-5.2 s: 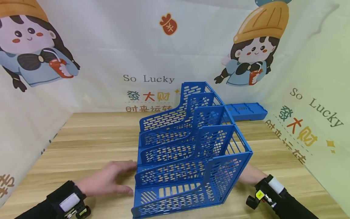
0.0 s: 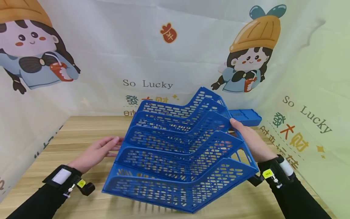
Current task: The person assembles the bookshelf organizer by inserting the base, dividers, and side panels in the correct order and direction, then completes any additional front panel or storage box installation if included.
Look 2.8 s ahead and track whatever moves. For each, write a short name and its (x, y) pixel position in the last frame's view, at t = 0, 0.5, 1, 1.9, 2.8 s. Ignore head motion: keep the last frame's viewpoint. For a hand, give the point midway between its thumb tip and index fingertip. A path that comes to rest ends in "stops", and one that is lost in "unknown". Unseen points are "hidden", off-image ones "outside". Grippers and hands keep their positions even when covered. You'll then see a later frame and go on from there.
blue slotted file organizer: (183, 155) (171, 155) (169, 157) (162, 151) (162, 150)
left hand: (122, 138) (119, 143) (133, 165) (113, 117) (116, 96)
right hand: (216, 121) (209, 160) unknown

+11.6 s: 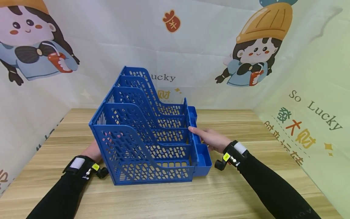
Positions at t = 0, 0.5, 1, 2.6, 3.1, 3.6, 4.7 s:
blue slotted file organizer: hidden hidden hidden (143, 134) (147, 134) (167, 128) (178, 107)
blue compartment storage tray: (196, 140) (196, 141) (196, 143) (195, 146) (194, 162) (179, 176) (179, 145)
right hand: (186, 130) (183, 121) (181, 124) (181, 126) (188, 141) (212, 136) (209, 128)

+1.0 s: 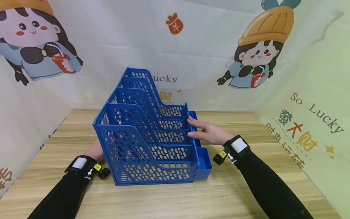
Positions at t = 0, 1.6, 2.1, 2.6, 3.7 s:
blue slotted file organizer: hidden (145, 135) (149, 134) (169, 128) (179, 108)
blue compartment storage tray: (197, 144) (197, 147) (195, 163) (180, 177) (181, 146)
right hand: (183, 125) (183, 127) (189, 142) (213, 138) (211, 129)

